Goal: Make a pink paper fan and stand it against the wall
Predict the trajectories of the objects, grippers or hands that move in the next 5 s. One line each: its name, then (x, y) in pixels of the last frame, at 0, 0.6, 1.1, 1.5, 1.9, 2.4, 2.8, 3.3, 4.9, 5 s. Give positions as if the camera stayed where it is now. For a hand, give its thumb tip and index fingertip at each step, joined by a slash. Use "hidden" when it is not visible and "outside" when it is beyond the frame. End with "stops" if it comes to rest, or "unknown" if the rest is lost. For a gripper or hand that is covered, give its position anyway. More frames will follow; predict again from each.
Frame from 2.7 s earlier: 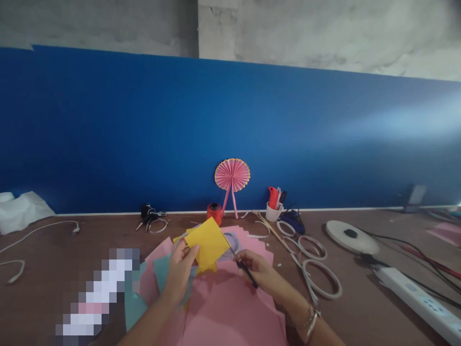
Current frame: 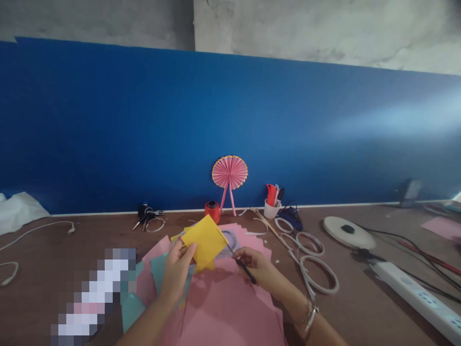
yellow paper square: (205, 240) (204, 240) (205, 242) (211, 248) (211, 249) (213, 250) (215, 254) (216, 255) hidden (190, 245)
thin yellow paper strip: hidden hidden hidden hidden hidden hidden hidden (231, 241) (245, 249) (247, 250)
left hand: (198, 243)/(195, 233) (198, 242)/(196, 234) (199, 243)/(197, 234) (204, 247)/(204, 239) (204, 247)/(204, 240) (207, 249)/(207, 240) (210, 251)/(210, 242) (211, 252)/(210, 244) unknown
right hand: (234, 271)/(234, 260) (234, 271)/(234, 261) (233, 272)/(233, 260) (233, 269)/(234, 259) (233, 269)/(234, 260) (233, 269)/(234, 259) (232, 268)/(234, 259) (231, 267)/(239, 248) (238, 265)/(239, 254) (237, 267)/(240, 256)

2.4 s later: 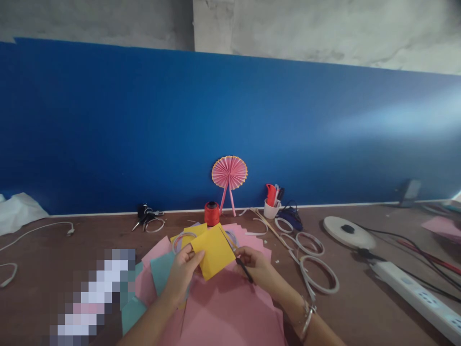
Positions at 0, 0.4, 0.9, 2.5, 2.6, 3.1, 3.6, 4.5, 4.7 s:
yellow paper square: (213, 251) (215, 254) (215, 255) hidden (190, 246) stops
black-handled scissors: (237, 258) (238, 258) (239, 258) (240, 260) (239, 260) (231, 264) (252, 249) stops
thin yellow paper strip: hidden hidden (231, 242) (245, 249) (247, 251) (227, 255) (222, 251) (223, 246) (206, 267)
right hand: (233, 270)/(234, 260) (232, 269)/(234, 259) (231, 267)/(239, 248) (238, 266)/(239, 254) (237, 268)/(240, 256) (232, 276)/(231, 261) (255, 254)/(256, 252) (233, 246)/(233, 254) (225, 262)/(225, 271)

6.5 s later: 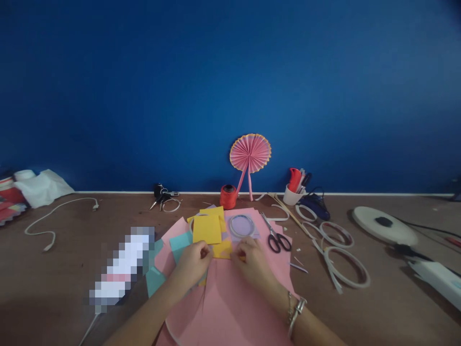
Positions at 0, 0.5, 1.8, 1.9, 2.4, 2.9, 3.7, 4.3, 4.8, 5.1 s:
left hand: (208, 253)/(209, 260) (208, 253)/(209, 260) (208, 254)/(207, 260) (208, 254)/(208, 260) (207, 255)/(207, 259) (206, 257)/(206, 258) (206, 255)/(205, 258) (209, 245)/(206, 247) (217, 249)/(210, 256) (220, 255)/(211, 262)
right hand: (237, 254)/(239, 263) (238, 254)/(240, 263) (237, 254)/(239, 263) (237, 254)/(239, 263) (237, 255)/(240, 263) (241, 254)/(247, 263) (251, 248)/(253, 261) (244, 260)/(237, 253) (244, 258)/(241, 260) (239, 258)/(233, 256)

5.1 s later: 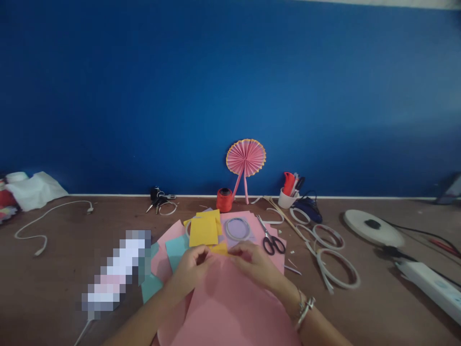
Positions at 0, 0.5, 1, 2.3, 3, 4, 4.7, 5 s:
yellow paper square: (204, 232) (204, 232) (204, 231) (207, 230) (237, 232) (235, 240) (217, 224) (217, 225)
black-handled scissors: (268, 237) (268, 237) (266, 235) (262, 230) (262, 233) (260, 238) (252, 242) (251, 243)
left hand: (215, 257)/(206, 264) (215, 255)/(205, 264) (203, 249)/(206, 250) (200, 236)/(201, 230) (231, 240)/(227, 237) (227, 238)/(226, 237) (209, 226)/(208, 231) (210, 226)/(210, 228)
right hand: (234, 260)/(228, 258) (242, 258)/(241, 264) (271, 241)/(273, 241) (258, 232)/(255, 220) (249, 238)/(256, 227) (248, 241)/(254, 229) (244, 247)/(245, 240) (244, 252)/(243, 243)

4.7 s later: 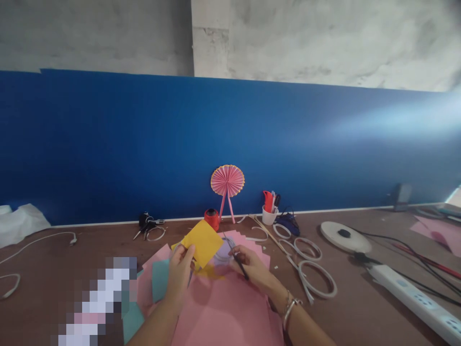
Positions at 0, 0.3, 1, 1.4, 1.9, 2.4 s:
right hand: (229, 264)/(230, 257) (228, 269)/(228, 260) (227, 270)/(227, 261) (225, 271)/(227, 262) stops

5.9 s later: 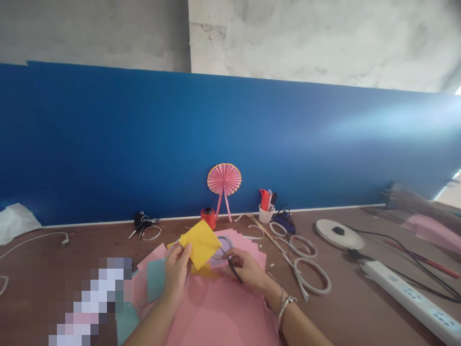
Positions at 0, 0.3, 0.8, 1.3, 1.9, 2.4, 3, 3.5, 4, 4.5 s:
yellow paper square: (201, 244) (201, 244) (201, 244) (201, 244) (201, 244) (202, 246) (202, 245) (202, 245) (201, 246) (208, 251)
left hand: (192, 244)/(193, 248) (192, 245)/(193, 247) (193, 244)/(194, 244) (194, 244)/(194, 243) (194, 244)/(196, 244) (195, 245)/(197, 244) (195, 245)/(197, 243) (195, 244)/(197, 242) (194, 244)/(196, 246) (199, 246)/(203, 249)

